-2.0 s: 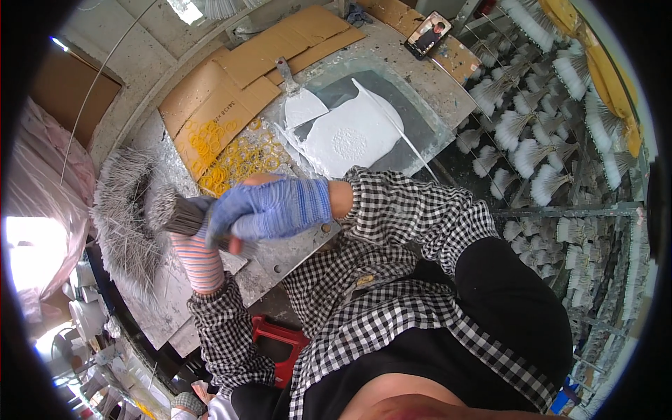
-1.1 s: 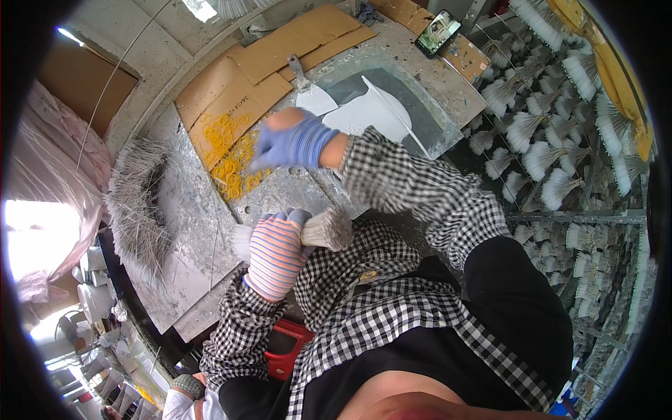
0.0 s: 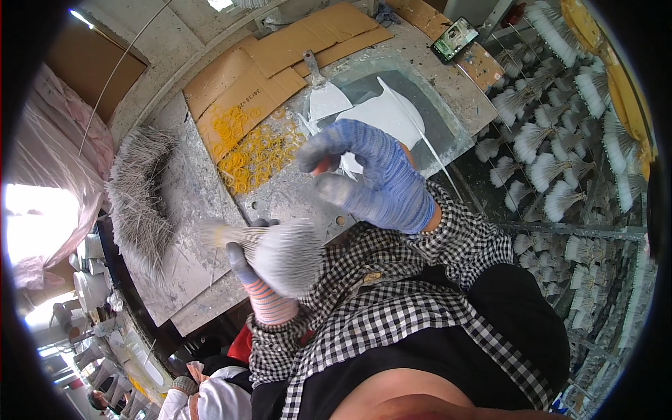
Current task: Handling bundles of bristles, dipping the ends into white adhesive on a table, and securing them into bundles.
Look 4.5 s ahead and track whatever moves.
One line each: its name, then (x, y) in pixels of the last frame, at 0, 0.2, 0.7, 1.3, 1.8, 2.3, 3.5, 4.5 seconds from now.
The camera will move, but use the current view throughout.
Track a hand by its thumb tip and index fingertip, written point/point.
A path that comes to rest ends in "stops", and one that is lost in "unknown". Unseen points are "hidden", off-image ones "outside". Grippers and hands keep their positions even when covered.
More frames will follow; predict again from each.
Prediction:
banded grey bristle bundle: (262, 248) (271, 237) (270, 260) (270, 316) (287, 304) (287, 304) (274, 317) (242, 273)
yellow rubber band: (218, 235) hidden hidden hidden hidden hidden hidden (207, 262)
left hand: (245, 243)/(263, 225) (280, 231)/(289, 229) (282, 246)/(287, 243) (275, 310)/(280, 304) (277, 310)/(282, 296) (274, 309)/(282, 296) (256, 331)/(260, 307) (237, 265)/(251, 253)
right hand: (314, 196)/(300, 158) (327, 198)/(322, 179) (316, 220)/(314, 209) (293, 239)/(287, 232) (296, 236)/(293, 229) (296, 237)/(293, 230) (295, 238)/(292, 232) (262, 268)/(261, 246)

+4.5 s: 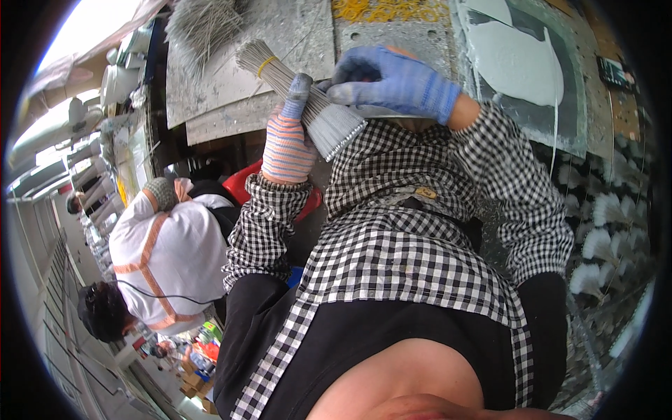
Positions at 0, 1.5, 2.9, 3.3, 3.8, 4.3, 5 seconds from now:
banded grey bristle bundle: (299, 97) (316, 62) (316, 46) (314, 52) (309, 53) (305, 55) (312, 61)
yellow rubber band: (265, 65) (281, 21) (280, 10) (276, 11) (275, 15) (271, 18) (291, 26)
left hand: (301, 82)/(322, 83) (337, 81)/(332, 52) (341, 72)/(324, 33) (335, 74)/(323, 28) (327, 77)/(326, 42) (306, 64)/(324, 55) (316, 73)/(337, 61)
right hand: (333, 99)/(341, 80) (349, 92)/(342, 55) (361, 78)/(354, 40) (360, 79)/(342, 44) (344, 80)/(336, 53) (329, 81)/(334, 51) (335, 79)/(322, 45)

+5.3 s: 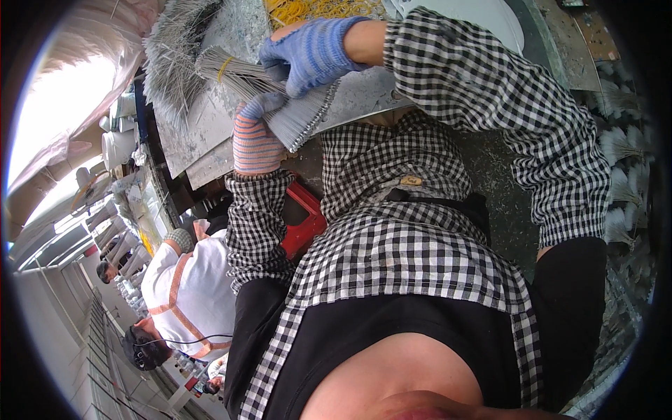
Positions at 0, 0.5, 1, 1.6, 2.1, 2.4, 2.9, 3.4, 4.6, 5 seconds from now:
banded grey bristle bundle: (265, 89) (268, 78) (269, 54) (310, 14) outside (493, 17) (492, 19) (493, 14) outside (100, 5)
yellow rubber band: (224, 68) (226, 56) (230, 35) outside outside (495, 16) (497, 20) (503, 18) hidden hidden
left hand: (275, 99)/(286, 82) (292, 90)/(277, 55) (310, 70)/(278, 31) (322, 28)/(300, 1) outside (468, 3)/outside (468, 5)/outside (473, 6)/outside outside unknown
right hand: (296, 94)/(279, 74) (306, 87)/(290, 62) (337, 70)/(331, 53) (359, 26)/(366, 13) (461, 9)/outside (464, 17)/(458, 5) (468, 19)/(463, 9) (474, 27)/(468, 13) unknown

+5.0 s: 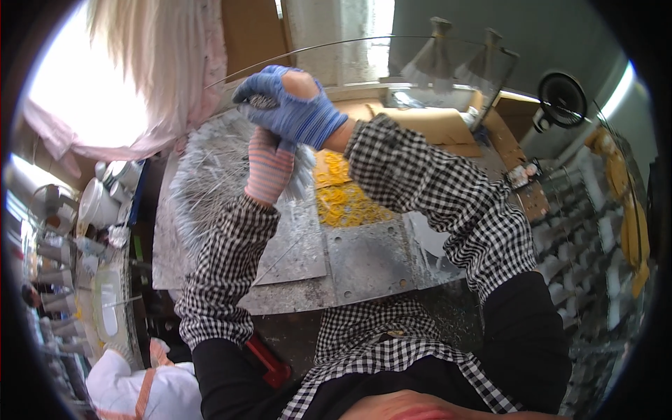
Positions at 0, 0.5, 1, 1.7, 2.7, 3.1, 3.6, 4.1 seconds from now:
banded grey bristle bundle: (275, 124) (186, 115) (197, 109) (334, 61) hidden hidden hidden hidden
left hand: (291, 126)/(285, 104) (186, 91)/(187, 94) (193, 96)/(183, 89) (336, 57)/(322, 40) (319, 330)/(312, 321) (307, 362)/(309, 361) (361, 386)/(369, 390) (344, 365)/(349, 371)
right hand: (245, 111)/(243, 91) (271, 68)/(270, 63) (271, 65)/(270, 66) (358, 192)/(349, 171) (340, 261)/(338, 254) (335, 248)/(335, 239) (346, 260)/(345, 256) (355, 286)/(350, 281)

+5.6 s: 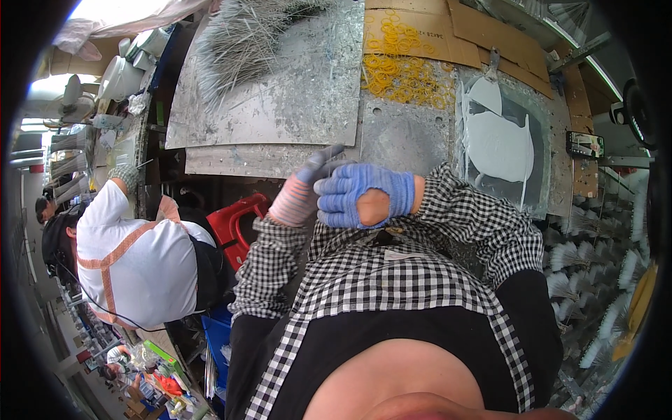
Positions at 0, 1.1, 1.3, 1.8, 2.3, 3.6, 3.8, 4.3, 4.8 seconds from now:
small bunch of stray bristles: hidden (332, 159) (339, 165) (344, 177) (348, 92) (293, 107) (302, 117) (350, 82) hidden
left hand: (318, 160)/(332, 149) (319, 114)/(329, 106) (319, 120)/(330, 115) (329, 127)/(341, 119) (326, 106)/(332, 78) (307, 112)/(318, 103) (316, 121)/(326, 112) (337, 92)/(333, 65) (248, 93)/(239, 64)
right hand: (344, 216)/(324, 216) (345, 79)/(340, 73) (342, 79)/(330, 76) (319, 55)/(310, 48) (352, 91)/(349, 84) (366, 80)/(357, 76) (373, 83)/(362, 80) (353, 64)/(345, 55) (250, 58)/(239, 47)

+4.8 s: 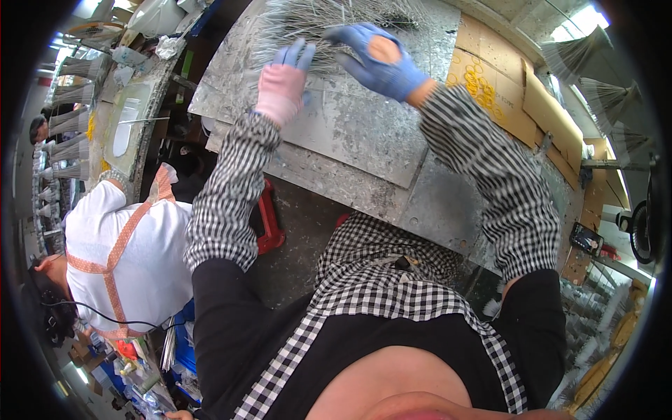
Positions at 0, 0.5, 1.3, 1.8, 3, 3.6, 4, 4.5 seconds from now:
unbanded grey bristle bundle: (299, 61) (303, 59) (288, 79) (284, 110) (466, 186) (444, 165) (430, 153) (429, 186)
left hand: (308, 82)/(311, 47) (308, 72)/(310, 41) (288, 86)/(300, 58) (292, 122)/(293, 94) (464, 202)/(484, 170) (446, 145)/(475, 146) (461, 178)/(453, 128) (417, 201)/(431, 167)
right hand: (340, 54)/(332, 35) (327, 32)/(326, 26) (322, 35)/(321, 27) (336, 52)/(328, 46) (449, 195)/(485, 139) (396, 207)/(409, 151) (406, 194)/(452, 147) (400, 204)/(427, 172)

